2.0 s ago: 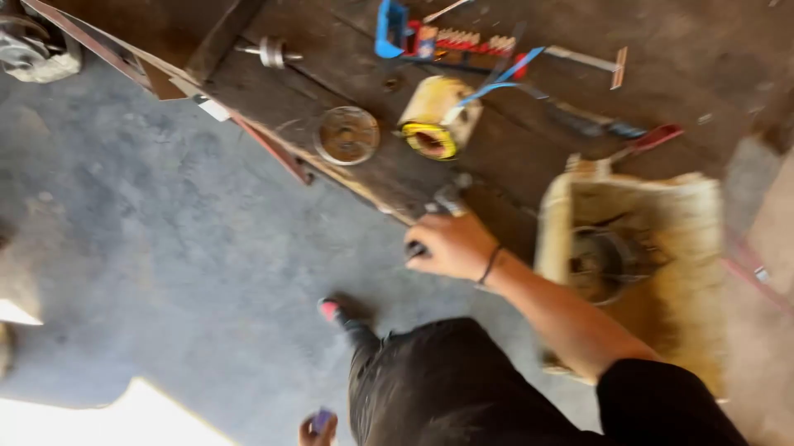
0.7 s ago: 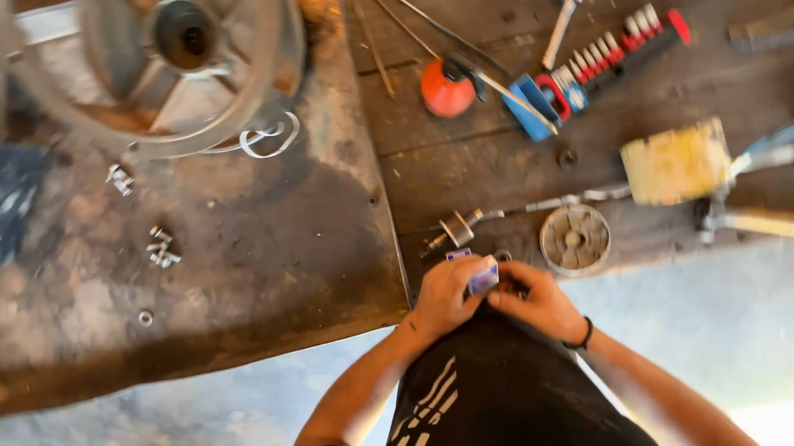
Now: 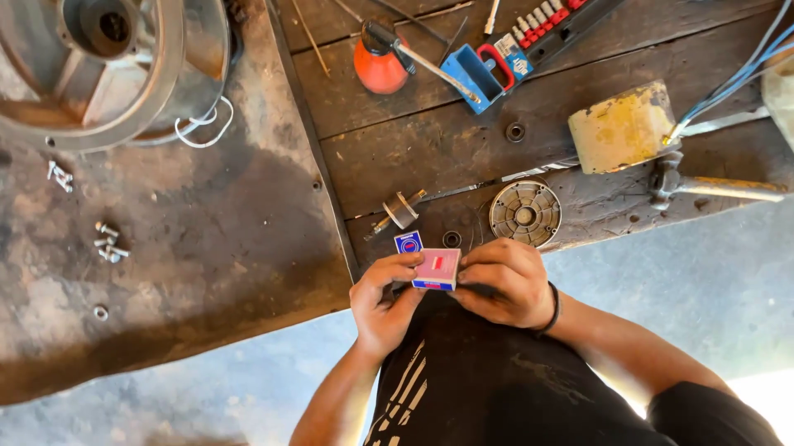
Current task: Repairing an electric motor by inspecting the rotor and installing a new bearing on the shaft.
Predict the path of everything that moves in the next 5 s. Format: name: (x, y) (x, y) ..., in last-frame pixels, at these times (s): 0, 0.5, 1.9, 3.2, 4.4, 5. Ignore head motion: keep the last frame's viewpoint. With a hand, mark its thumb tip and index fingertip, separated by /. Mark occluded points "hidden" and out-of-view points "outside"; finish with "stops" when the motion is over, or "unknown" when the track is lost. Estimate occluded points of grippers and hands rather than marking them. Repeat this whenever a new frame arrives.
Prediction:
pink and blue bearing box: (437, 269) (453, 281) (429, 333) (433, 327) stops
left hand: (427, 282)/(412, 272) (450, 297)/(452, 296) (448, 363)/(448, 313) (450, 358)/(452, 311) (447, 354)/(452, 308) (448, 352)/(453, 306)
right hand: (455, 286)/(459, 276) (473, 293)/(475, 279) (452, 327)/(451, 319) (457, 323)/(461, 316) (454, 327)/(450, 315) (450, 325)/(458, 313)

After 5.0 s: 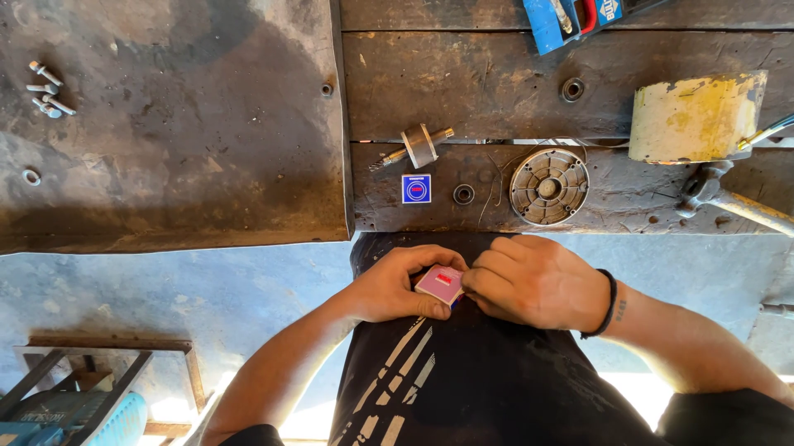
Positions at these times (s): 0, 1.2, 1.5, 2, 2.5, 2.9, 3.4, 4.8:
pink and blue bearing box: (442, 285) (433, 274) (423, 259) (413, 249) (423, 238) (424, 231) (424, 240) (573, 296)
left hand: (448, 317)/(463, 269) (454, 309)/(447, 255) (449, 279)/(437, 242) (450, 274)/(433, 235) (444, 250)/(442, 230) (446, 241)/(440, 225) (451, 246)/(443, 226) (563, 326)/(584, 278)
right hand: (467, 292)/(475, 281) (479, 279)/(470, 279) (467, 278)/(460, 251) (455, 267)/(453, 240) (442, 265)/(441, 227) (440, 263)/(438, 221) (442, 250)/(449, 225) (608, 325)/(599, 326)

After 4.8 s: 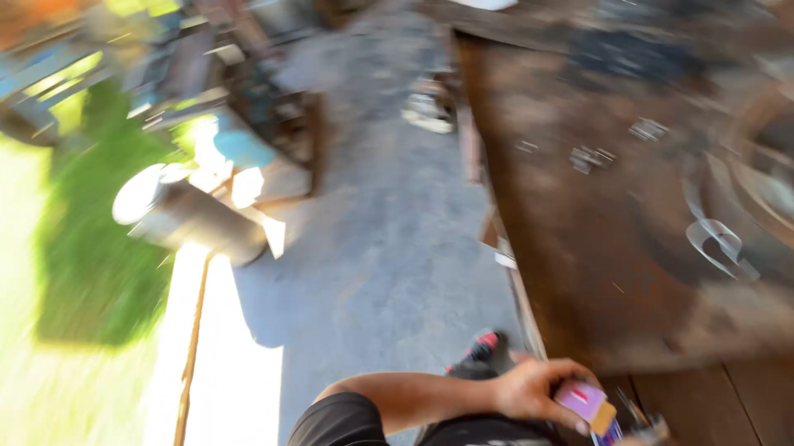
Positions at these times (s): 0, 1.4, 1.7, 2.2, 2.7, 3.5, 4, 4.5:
pink and blue bearing box: (583, 403) hidden hidden hidden (433, 246) (430, 219) stops
shiny plastic-wrapped bearing: hidden hidden hidden hidden (500, 301) (520, 297) (541, 324) (519, 348)
dark worn bearing: (486, 299) (486, 299) (486, 299) (486, 299) (486, 301) (486, 303) (496, 309) (493, 341)
left hand: (578, 421)/(592, 380) (490, 339)/(533, 295) (493, 350)/(511, 295) (511, 350)/(526, 311) (463, 262)/(452, 226) (479, 320)/(487, 288) (502, 328)/(499, 301) (493, 360)/(501, 325)
right hand: (618, 426)/(610, 428) (496, 314)/(471, 289) (511, 324)/(481, 303) (509, 315)/(492, 311) (501, 314)/(485, 281) (509, 312)/(513, 282) (525, 342)/(538, 310) (519, 381)/(507, 327)

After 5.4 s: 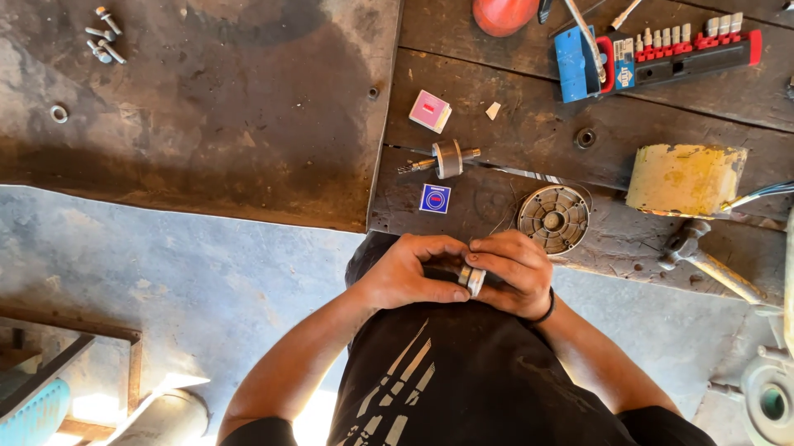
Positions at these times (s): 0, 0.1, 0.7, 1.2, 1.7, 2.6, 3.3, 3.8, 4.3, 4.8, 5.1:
pink and blue bearing box: (434, 198) (434, 198) (434, 198) (434, 198) (451, 213) (466, 219) (455, 243) (455, 251) (452, 250) (456, 248) (469, 256)
shiny plastic-wrapped bearing: (476, 280) (477, 279) (511, 209) (497, 201) stops
dark worn bearing: (465, 275) (466, 274) (465, 239) (465, 220) stops
left hand: (470, 299)/(476, 261) (470, 297)/(477, 260) (462, 239)/(470, 222) (434, 208)/(437, 183) (447, 226)/(458, 194) (458, 221)/(461, 204) (445, 250)/(443, 237) (446, 263)/(437, 247) (444, 262)/(444, 241) (447, 261)/(437, 248) (468, 262)/(461, 237)
right hand: (463, 289)/(470, 259) (464, 289)/(471, 259) (505, 223)/(518, 197) (503, 225)/(511, 202) (473, 227)/(484, 196) (481, 230)/(489, 218) (469, 249)/(473, 234) (468, 258)/(468, 243) (466, 258)/(467, 243) (468, 253)/(470, 239) (485, 264)/(488, 246)

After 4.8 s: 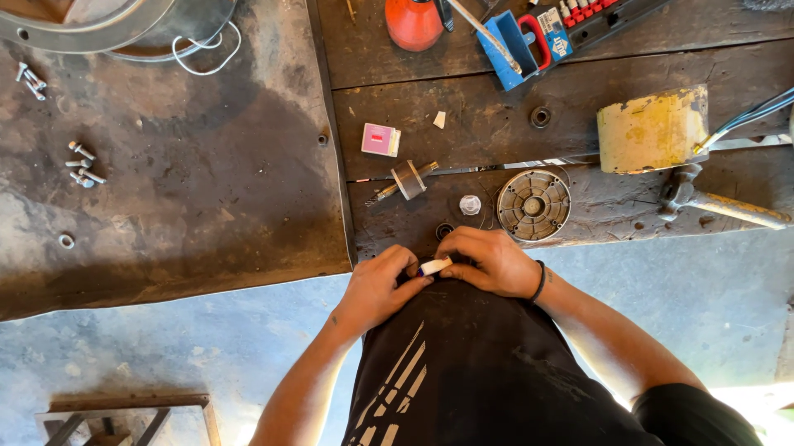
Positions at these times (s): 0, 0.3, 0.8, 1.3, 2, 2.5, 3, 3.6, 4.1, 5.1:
pink and blue bearing box: (433, 266) (442, 274) (455, 302) (444, 293) (446, 297) stops
left hand: (427, 282)/(415, 272) (438, 283)/(424, 262) (429, 308)/(440, 303) (437, 300)/(441, 291) (437, 305)/(441, 294) (435, 302)/(438, 292) (439, 303)/(443, 293) stops
right hand: (441, 271)/(440, 257) (459, 278)/(459, 259) (474, 298)/(473, 292) (455, 303)/(460, 289) (458, 308)/(465, 291) (452, 303)/(461, 289) (457, 304)/(467, 293) (458, 297)/(470, 289) (458, 300)/(469, 291) (451, 301)/(457, 293)

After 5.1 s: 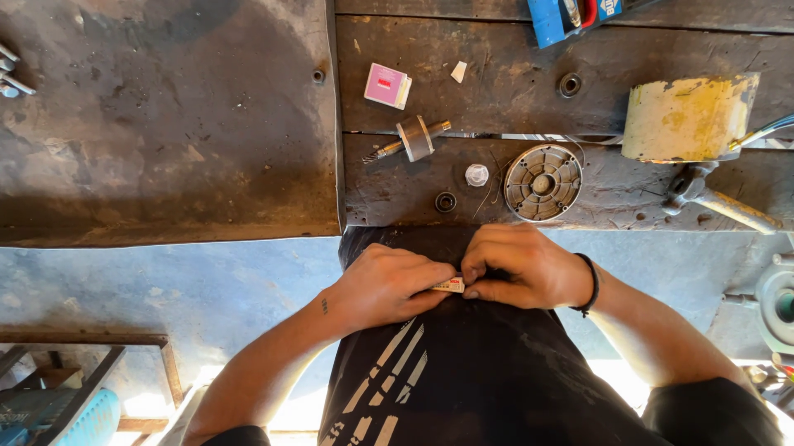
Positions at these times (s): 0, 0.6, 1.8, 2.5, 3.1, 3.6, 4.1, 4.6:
pink and blue bearing box: (449, 284) (450, 283) (461, 285) (459, 276) (457, 261) (479, 268) (493, 252) (508, 121)
shiny plastic-wrapped bearing: hidden hidden hidden hidden hidden hidden (433, 224) (402, 213)
left hand: (444, 288)/(453, 279) (447, 291)/(456, 280) (454, 293)/(460, 283) (452, 286)/(456, 274) (450, 285)/(427, 240) (458, 272)/(454, 241) (429, 208)/(447, 201) (416, 214)/(419, 192)
right hand: (462, 288)/(469, 279) (466, 292)/(469, 276) (482, 292)/(476, 283) (486, 288)/(483, 277) (460, 287)/(460, 244) (472, 280)/(481, 253) (490, 254)/(496, 223) (512, 164)/(522, 138)

